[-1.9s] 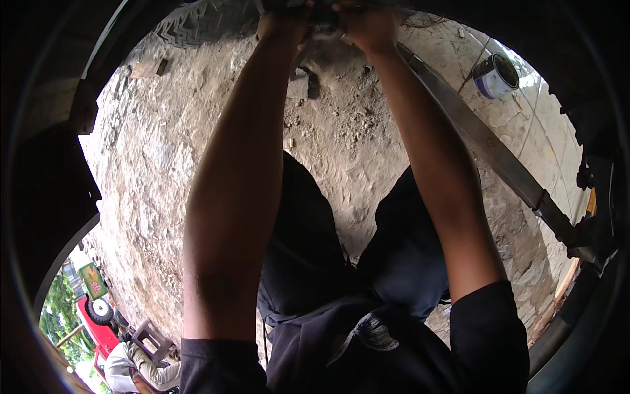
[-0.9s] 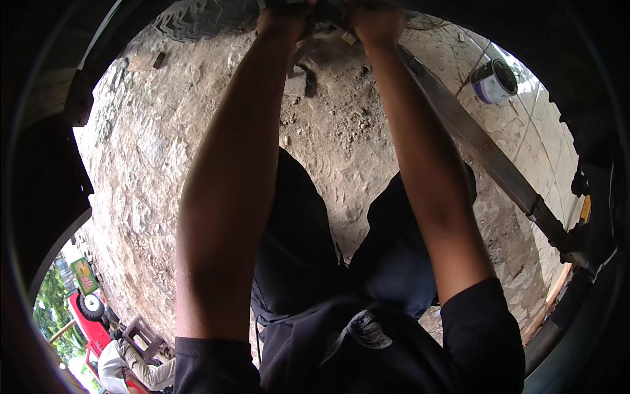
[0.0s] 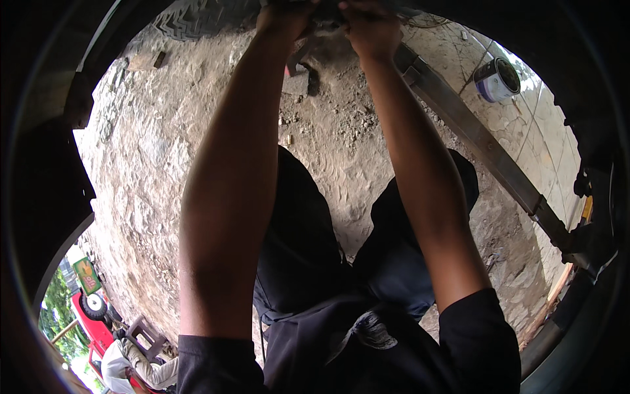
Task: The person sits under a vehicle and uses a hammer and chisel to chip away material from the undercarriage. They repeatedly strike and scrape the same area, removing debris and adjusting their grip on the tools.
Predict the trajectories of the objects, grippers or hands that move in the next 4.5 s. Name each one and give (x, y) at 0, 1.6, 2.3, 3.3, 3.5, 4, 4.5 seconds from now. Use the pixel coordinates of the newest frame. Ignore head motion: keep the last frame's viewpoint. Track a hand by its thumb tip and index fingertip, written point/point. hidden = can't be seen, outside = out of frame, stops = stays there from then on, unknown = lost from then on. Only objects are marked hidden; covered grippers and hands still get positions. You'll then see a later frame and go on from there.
left hand: outside/(311, 7) outside/(311, 6) (304, 2)/(301, 10) outside/(307, 10) (331, 38)/(326, 28) (379, 80)/(367, 60) (425, 145)/(416, 121)
right hand: (351, 2)/(353, 8) (357, 4)/(361, 8) (348, 5)/(350, 8) (334, 2)/(337, 5) (353, 14)/(352, 17) (411, 87)/(400, 80) (448, 130)/(430, 110)

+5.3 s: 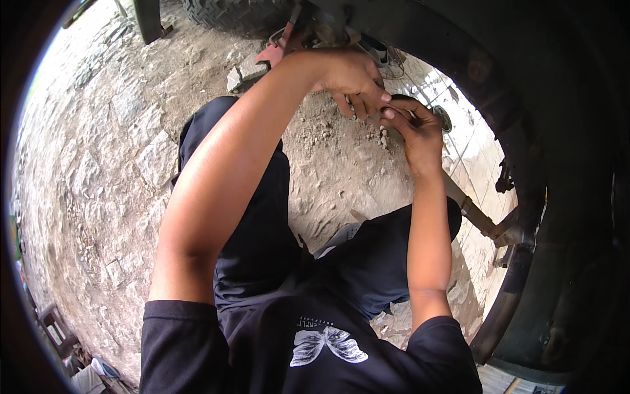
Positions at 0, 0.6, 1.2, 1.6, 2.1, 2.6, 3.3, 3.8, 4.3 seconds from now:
reddish-brown sandpaper piece: (386, 106) (379, 109) (379, 106) (386, 105) (390, 128) (397, 117) (381, 113) (385, 115) (379, 128)
left hand: (391, 106)/(379, 102) (374, 105)/(370, 96) (368, 106)/(369, 96) (380, 86)/(367, 97) (379, 110)/(376, 104) (373, 104)/(385, 91) (379, 95)/(373, 83) (381, 112)/(383, 97) (375, 112)/(378, 105)
right hand: (386, 114)/(389, 102) (389, 128)/(393, 111) (395, 116)/(411, 102) (387, 122)/(409, 93) (378, 127)/(396, 93) (409, 127)/(409, 115) (398, 138)/(395, 119) (392, 126)/(398, 105) (383, 136)/(387, 114)

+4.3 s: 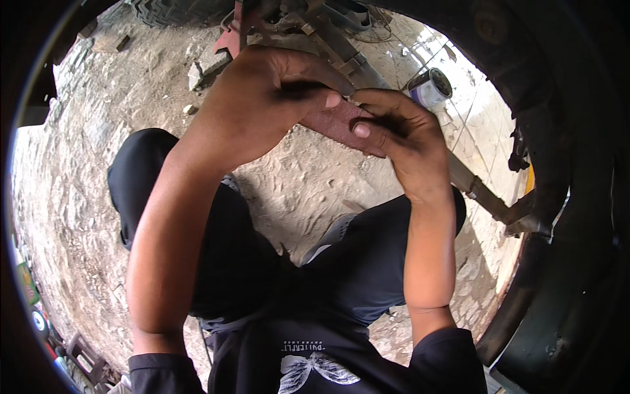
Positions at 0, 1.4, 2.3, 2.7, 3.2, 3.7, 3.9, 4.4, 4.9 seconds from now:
reddish-brown sandpaper piece: (343, 124) (342, 92) (347, 90) (342, 90) (349, 90) (355, 87) (357, 91) (357, 96) (348, 88)
left hand: (330, 104)/(336, 90) (335, 100)/(343, 79) (335, 85)/(332, 73) (345, 93)/(344, 73) (340, 93)/(345, 78) (344, 83)/(344, 71) (344, 78)/(348, 73) (347, 81)/(348, 82) (338, 95)/(340, 73)
right hand: (351, 134)/(354, 98) (345, 100)/(347, 84) (366, 91)/(374, 72) (358, 95)/(366, 76) (359, 94)/(353, 78) (359, 102)/(367, 86) (372, 99)/(370, 83) (371, 96)/(354, 79) (354, 94)/(342, 80)

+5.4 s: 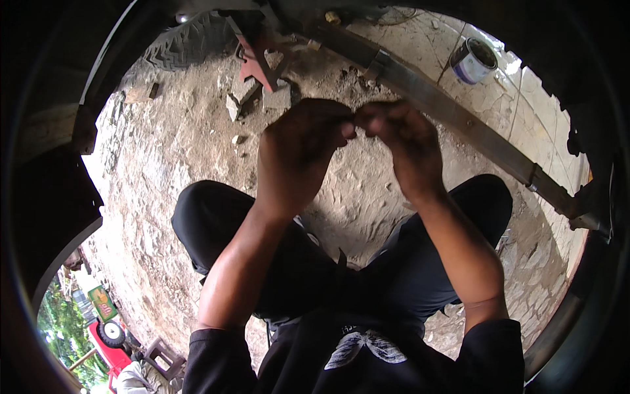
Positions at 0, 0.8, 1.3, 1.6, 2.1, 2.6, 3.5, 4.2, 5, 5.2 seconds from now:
left hand: (349, 128)/(344, 114) (261, 139)/(269, 125) (288, 59)/(290, 49) (275, 21)/(271, 30) outside/(260, 14) outside/(264, 11) outside/(270, 1) outside/(266, 12) outside/(277, 10) outside/(283, 7)
right hand: (372, 122)/(373, 113) (341, 34)/(342, 31) (301, 19)/(307, 18) (299, 12)/(307, 7) (292, 13)/(309, 4) (303, 15)/(307, 19) (385, 59)/(382, 54) (374, 56)/(368, 57) (297, 18)/(312, 13) (308, 8)/(327, 4)

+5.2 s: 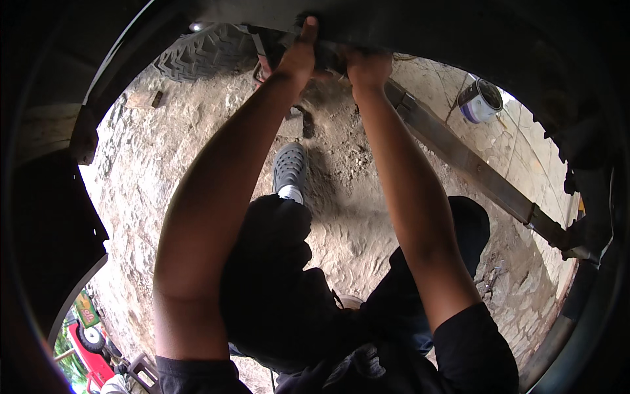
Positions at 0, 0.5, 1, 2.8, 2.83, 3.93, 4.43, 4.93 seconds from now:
left hand: (314, 15)/(316, 34) (313, 15)/(317, 33) (314, 18)/(316, 40) (313, 14)/(318, 38) (315, 14)/(320, 39) (316, 15)/(326, 50) (356, 71)/(320, 70) (376, 225)/(380, 204)
right hand: (342, 40)/(360, 38) (338, 47)/(353, 40) (344, 46)/(355, 45) (354, 41)/(364, 43) (361, 37)/(371, 40) (347, 60)/(360, 61) (393, 130)/(397, 126) (422, 200)/(417, 187)

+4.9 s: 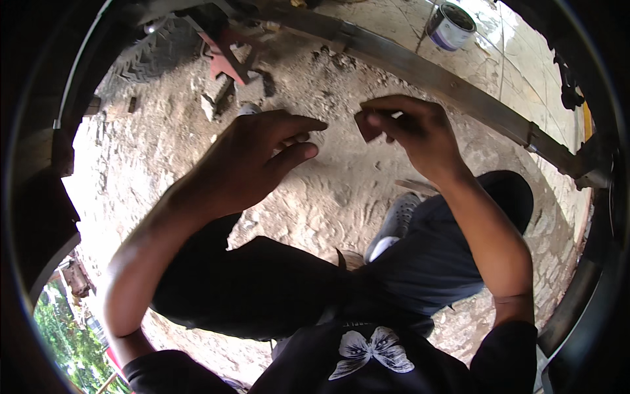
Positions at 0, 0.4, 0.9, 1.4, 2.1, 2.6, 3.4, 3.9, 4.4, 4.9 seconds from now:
reddish-brown sandpaper piece: (367, 125) (334, 114) (317, 73) (309, 75) (354, 51) (327, 51) hidden hidden hidden hidden
left hand: (311, 151)/(317, 129) (301, 146)/(291, 108) (305, 85)/(308, 78) (304, 87)/(298, 82) (326, 56)/(330, 65) (301, 59)/(307, 46) (230, 20)/(220, 13) outside/(218, 8) outside/(216, 4) (242, 3)/(225, 7)
right hand: (370, 115)/(363, 103) (338, 105)/(330, 89) (326, 74)/(321, 57) (325, 75)/(321, 61) (350, 68)/(356, 44) (324, 72)/(318, 53) (307, 38)/(306, 33) (284, 12)/(286, 5) (291, 10)/(297, 8) outside

